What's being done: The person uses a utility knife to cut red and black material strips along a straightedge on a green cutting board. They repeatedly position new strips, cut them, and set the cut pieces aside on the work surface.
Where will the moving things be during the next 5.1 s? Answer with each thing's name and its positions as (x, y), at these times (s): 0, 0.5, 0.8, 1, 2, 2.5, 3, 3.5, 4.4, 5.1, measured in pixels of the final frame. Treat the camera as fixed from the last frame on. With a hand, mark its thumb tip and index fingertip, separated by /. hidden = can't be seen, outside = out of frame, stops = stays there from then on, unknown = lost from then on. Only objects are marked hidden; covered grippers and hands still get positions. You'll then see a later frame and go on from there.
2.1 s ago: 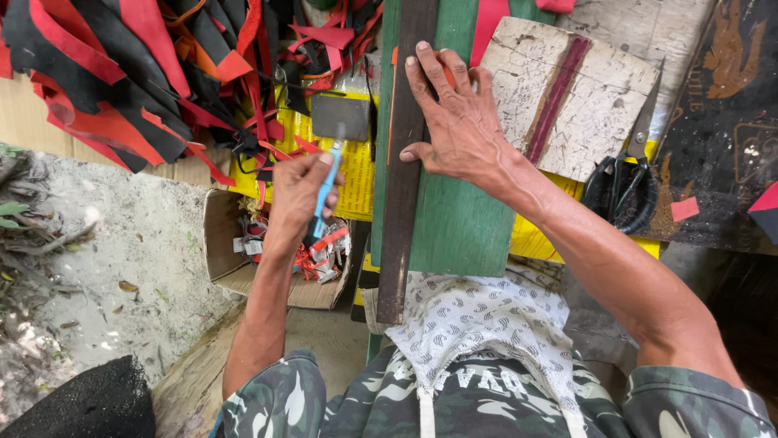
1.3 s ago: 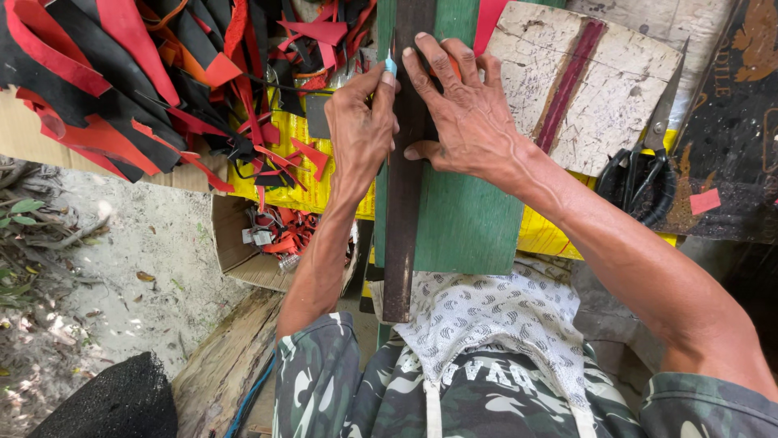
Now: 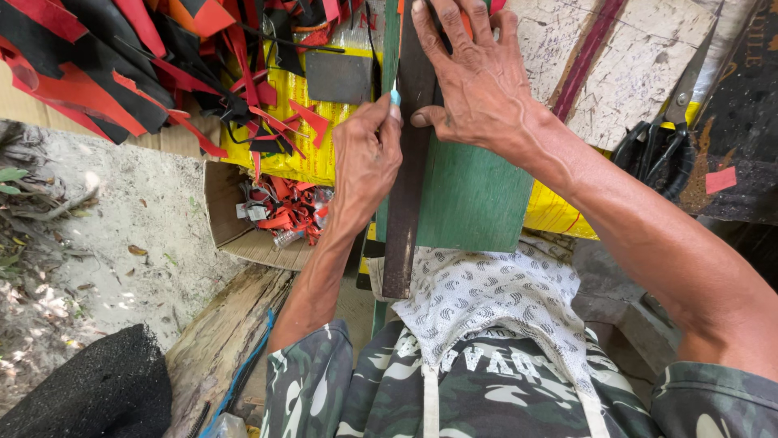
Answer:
blue utility knife: (395, 97) (393, 155) (386, 163) (392, 79) (398, 33) (394, 89) (391, 167) (396, 29) (397, 29) (393, 87)
left hand: (394, 109)/(395, 95) (390, 164)/(392, 147) (386, 169)/(387, 152) (391, 89)/(398, 76) (393, 40)/(397, 46) (394, 94)/(395, 89) (388, 180)/(388, 162) (395, 38)/(395, 22) (394, 33)/(397, 42) (392, 95)/(393, 89)

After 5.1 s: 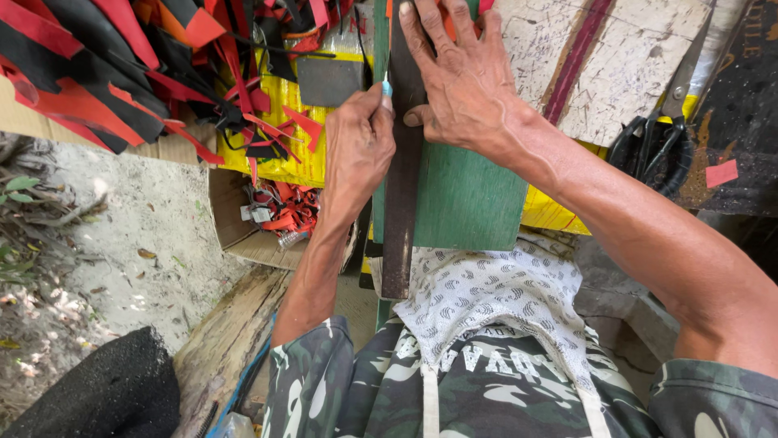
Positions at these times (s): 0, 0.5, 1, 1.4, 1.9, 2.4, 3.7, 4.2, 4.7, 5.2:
blue utility knife: (387, 89) (384, 168) (387, 30) (388, 29) (387, 52) (384, 130) (368, 194) (355, 259) (276, 258) (285, 252)
long dark straightedge: (405, 144) (405, 151) (403, 140) (403, 143) (403, 144) (404, 144) (405, 140) (396, 137) (328, 153) (335, 160)
orange and black layered material piece: (449, 27) (453, 28) (451, 27) (452, 27) (450, 23) (449, 24) hidden (446, 23) (479, 16) (467, 49)
left hand: (385, 97)/(387, 90) (382, 180)/(381, 162) (387, 36)/(386, 23) (385, 36)/(385, 48) (384, 60)/(380, 70) (382, 137)/(385, 126) (377, 200)/(369, 188) (385, 267)/(365, 261) (307, 259)/(302, 249) (312, 251)/(315, 241)

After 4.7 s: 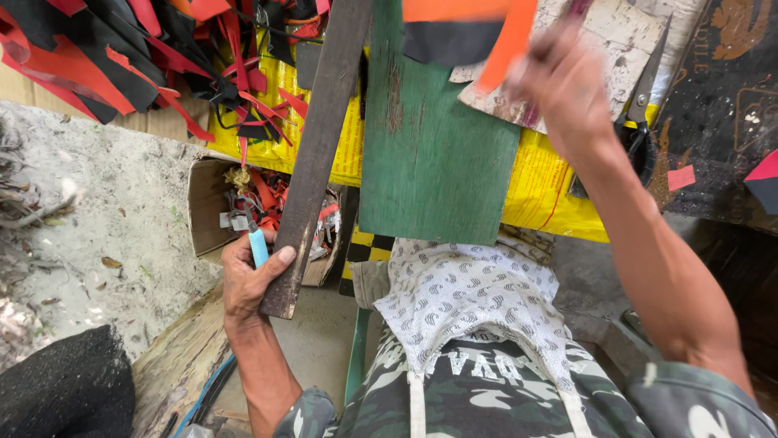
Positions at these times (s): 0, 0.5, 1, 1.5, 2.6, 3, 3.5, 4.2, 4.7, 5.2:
blue utility knife: (258, 247) (268, 238) (286, 247) (341, 242) (352, 244) stops
long dark straightedge: (319, 146) (325, 150) (344, 157) (381, 142) (394, 137) stops
orange and black layered material piece: (468, 18) (455, 54) (414, 58) (417, 53) (427, 57) stops
left hand: (289, 249)/(285, 240) (296, 238)/(299, 231) (315, 245)/(321, 239) (361, 233)/(364, 240) (370, 230)/(370, 257) stops
right hand: (510, 91)/(507, 85) (467, 84)/(487, 44) (428, 82)/(440, 50) (417, 61)/(431, 26) (437, 56)/outside (440, 62)/outside (441, 64)/outside (442, 65)/outside (443, 67)/(428, 1) (429, 71)/outside

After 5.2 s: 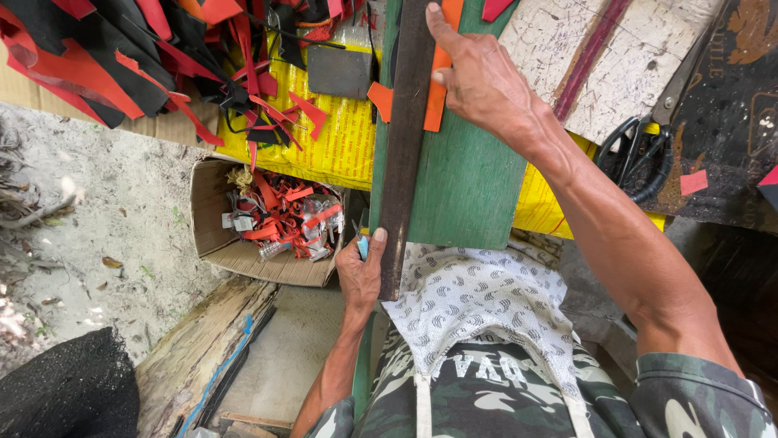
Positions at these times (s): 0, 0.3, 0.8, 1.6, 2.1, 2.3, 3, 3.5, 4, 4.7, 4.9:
blue utility knife: (362, 246) (339, 242) (382, 80) (395, 31) (396, 29) (396, 28) (390, 96) (384, 162) (314, 128) (287, 120) (369, 87)
orange and black layered material piece: (439, 66) (442, 41) (438, 49) (437, 63) (436, 62) (434, 62) (434, 58) (437, 51) stops
left hand: (380, 233)/(381, 258) (354, 227)/(360, 237) (382, 85)/(384, 68) (395, 29)/(401, 26) (396, 25)/(398, 51) (394, 27)/(394, 49) (389, 102)/(384, 114) (382, 168)/(383, 160) (316, 108)/(336, 126) (293, 108)/(300, 93) (362, 75)/(365, 56)
right hand: (439, 74)/outside (407, 111)/(437, 6) (414, 117)/(419, 11) (417, 128)/(418, 14) (416, 127)/(418, 11) (417, 126)/(417, 12) (411, 130)/(416, 6) (411, 128)/(417, 7) (411, 127)/(420, 4) (408, 133)/(416, 12) (414, 125)/(416, 8)

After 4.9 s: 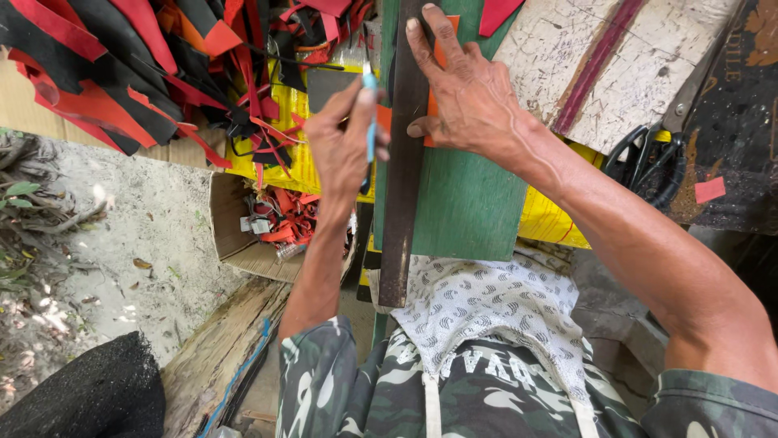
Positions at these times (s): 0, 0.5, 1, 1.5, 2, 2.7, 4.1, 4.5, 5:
blue utility knife: (370, 103) (391, 50) (392, 47) (392, 63) (391, 100) (386, 173) (392, 50) (390, 61) (389, 99)
left hand: (362, 93)/(365, 73) (390, 51)/(394, 42) (390, 46)/(399, 49) (389, 63)/(394, 88) (389, 106)/(389, 105) (383, 181)/(384, 169) (391, 47)/(391, 74) (389, 63)/(384, 84) (388, 108)/(384, 117)

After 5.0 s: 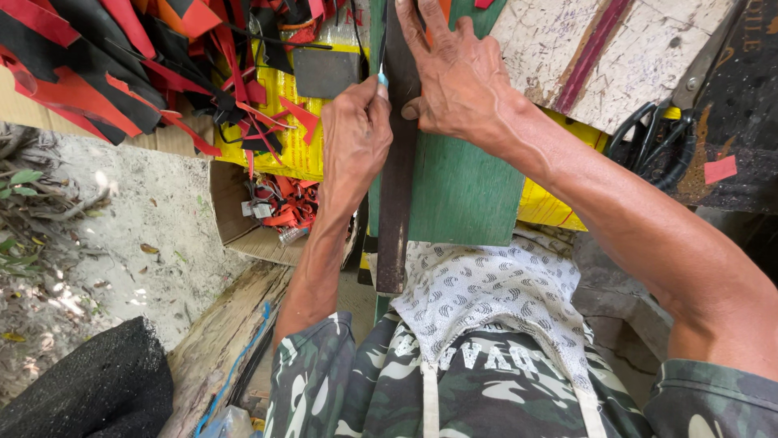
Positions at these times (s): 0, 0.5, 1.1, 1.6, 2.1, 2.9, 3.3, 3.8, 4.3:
blue utility knife: (382, 79) (380, 145) (381, 52) (383, 24) (384, 19) (381, 82) (380, 131) (368, 89) (356, 64)
small orange offcut: hidden hidden hidden hidden hidden hidden (371, 98) (376, 96) (375, 148)
left hand: (381, 89)/(377, 98) (379, 155)/(380, 148) (382, 63)/(383, 47) (384, 26)/(393, 38) (382, 16)/(377, 44) (378, 84)/(377, 91) (377, 141)/(378, 134) (377, 102)/(364, 59) (372, 66)/(343, 26)

